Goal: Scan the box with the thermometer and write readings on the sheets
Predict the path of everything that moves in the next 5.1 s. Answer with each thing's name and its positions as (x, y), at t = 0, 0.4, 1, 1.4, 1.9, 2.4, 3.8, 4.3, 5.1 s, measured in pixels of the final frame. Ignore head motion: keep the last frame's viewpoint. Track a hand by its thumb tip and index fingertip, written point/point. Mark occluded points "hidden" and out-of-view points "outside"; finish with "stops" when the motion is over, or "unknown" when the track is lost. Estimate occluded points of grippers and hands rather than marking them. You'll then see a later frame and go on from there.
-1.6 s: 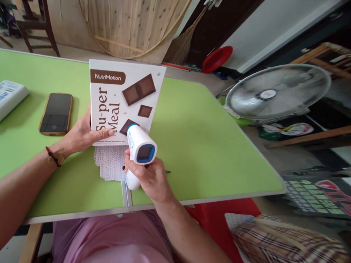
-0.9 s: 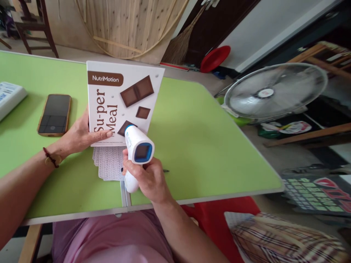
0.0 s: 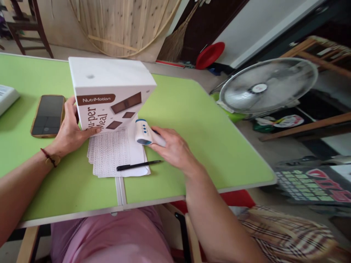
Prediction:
white Super Meal box: (111, 99) (107, 96) (99, 85) stops
white and blue infrared thermometer: (148, 135) (144, 132) (143, 122) stops
black pen: (139, 165) (139, 165) (154, 155) (191, 140) (168, 150) stops
left hand: (104, 130)/(82, 95) (102, 125)/(82, 94) (121, 172)/(125, 144) (121, 156)/(119, 133) (121, 154)/(120, 154) (114, 155)/(121, 156) stops
right hand: (149, 143)/(148, 130) (150, 138)/(147, 129) (165, 157)/(162, 157) (148, 142)/(149, 142) (137, 149)/(140, 150) stops

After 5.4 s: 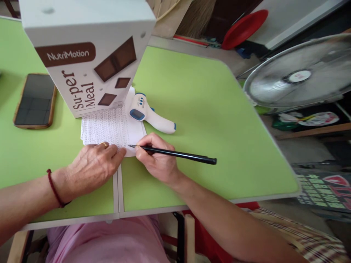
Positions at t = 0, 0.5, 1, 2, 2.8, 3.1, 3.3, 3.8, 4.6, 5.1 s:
white Super Meal box: (90, 58) (90, 58) (90, 58) (90, 58) (90, 58) (91, 59) (99, 59) (108, 70) stops
white and blue infrared thermometer: (149, 115) (149, 115) (149, 115) (149, 115) (149, 115) (149, 115) (149, 115) (152, 118) (127, 134) (125, 135)
black pen: (173, 153) (177, 151) (181, 152) (174, 153) (130, 137) (128, 135) (127, 143) (106, 148) stops
left hand: (111, 155)/(118, 155) (111, 154)/(117, 155) (110, 154)/(117, 155) (110, 154)/(116, 155) (91, 118)/(92, 119) (95, 107)/(78, 86) (97, 106)/(75, 84) (94, 107)/(97, 93) stops
right hand: (138, 146)/(140, 151) (141, 145)/(144, 150) (142, 145)/(144, 150) (139, 145)/(142, 150) (146, 136)/(139, 133) (137, 141)/(133, 135) (137, 143)/(132, 142) (150, 127)/(152, 111) (116, 149)/(115, 138) (113, 147)/(113, 142)

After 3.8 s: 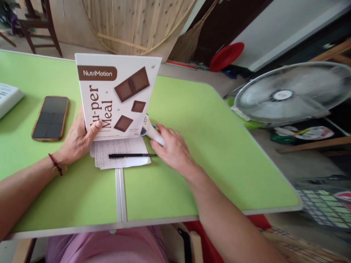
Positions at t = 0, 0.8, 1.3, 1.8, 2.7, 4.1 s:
white Super Meal box: (116, 96) (116, 95) (117, 95) (116, 95) (116, 94) (111, 90)
white and blue infrared thermometer: (152, 131) (131, 145) (129, 146) (129, 145) (149, 131) (152, 135)
left hand: (103, 122)/(104, 110) (102, 121)/(105, 112) (102, 121)/(104, 110) (103, 121)/(106, 113) (104, 121)/(104, 113) (96, 118)/(74, 89)
right hand: (151, 139)/(152, 126) (121, 158)/(119, 149) (119, 157)/(117, 152) (119, 157)/(117, 152) (145, 149)/(141, 139) (144, 147)/(140, 149)

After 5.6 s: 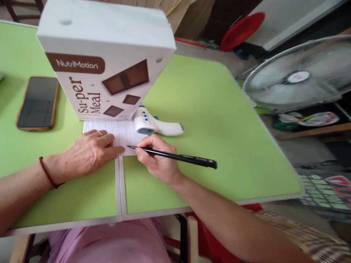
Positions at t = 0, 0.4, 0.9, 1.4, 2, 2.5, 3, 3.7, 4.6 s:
black pen: (173, 156) (171, 157) (173, 156) (173, 156) (175, 155) (174, 156) (177, 156) (177, 155) (188, 161)
right hand: (136, 148)/(141, 152) (135, 149)/(139, 153) (137, 148)/(140, 152) (137, 149)/(142, 155) (138, 147)/(143, 153) (138, 149)/(143, 155) (141, 146)/(147, 153) (141, 147)/(145, 152) (145, 145)/(148, 147)

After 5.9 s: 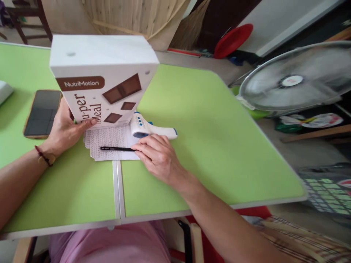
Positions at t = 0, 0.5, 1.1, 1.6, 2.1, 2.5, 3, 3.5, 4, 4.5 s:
white Super Meal box: (103, 83) (107, 86) stops
white and blue infrared thermometer: (150, 129) (150, 129) (190, 118) (132, 140) (128, 142) (128, 142) (128, 143) (128, 144) (128, 143) (152, 139)
black pen: (124, 149) (125, 152) (108, 147) stops
left hand: (100, 122)/(86, 96) (99, 116)/(95, 106) (104, 124)/(99, 105) (105, 124)/(102, 110) (104, 124)/(101, 110) (105, 125)/(103, 112) (105, 125)/(100, 112) (105, 127)/(99, 112) (105, 126)/(96, 114) (104, 125)/(91, 104)
right hand: (136, 149)/(131, 149) (140, 149)/(136, 149) (162, 137)/(169, 127) (121, 153)/(124, 148) (117, 153)/(121, 150) (117, 152)/(121, 150) (118, 152)/(122, 153) (115, 154)/(122, 154) (117, 155)/(125, 155) (159, 151)/(146, 132)

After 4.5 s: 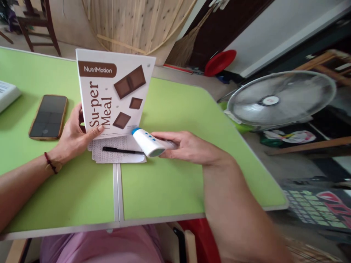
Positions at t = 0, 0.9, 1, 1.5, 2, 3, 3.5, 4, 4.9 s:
white Super Meal box: (114, 94) (107, 87) stops
white and blue infrared thermometer: (152, 143) (150, 129) stops
black pen: (125, 151) (125, 151) (124, 149) (217, 131) (165, 160) (162, 165) stops
left hand: (108, 127)/(96, 108) (93, 118)/(73, 91) (101, 126)/(78, 102) (115, 156)/(117, 156) (115, 158)/(120, 157) stops
right hand: (157, 156)/(145, 137) (147, 142)/(142, 141) (138, 152)/(138, 151) (157, 140)/(160, 141) (133, 157)/(137, 157) (132, 158)/(136, 162) (134, 157)/(138, 161) stops

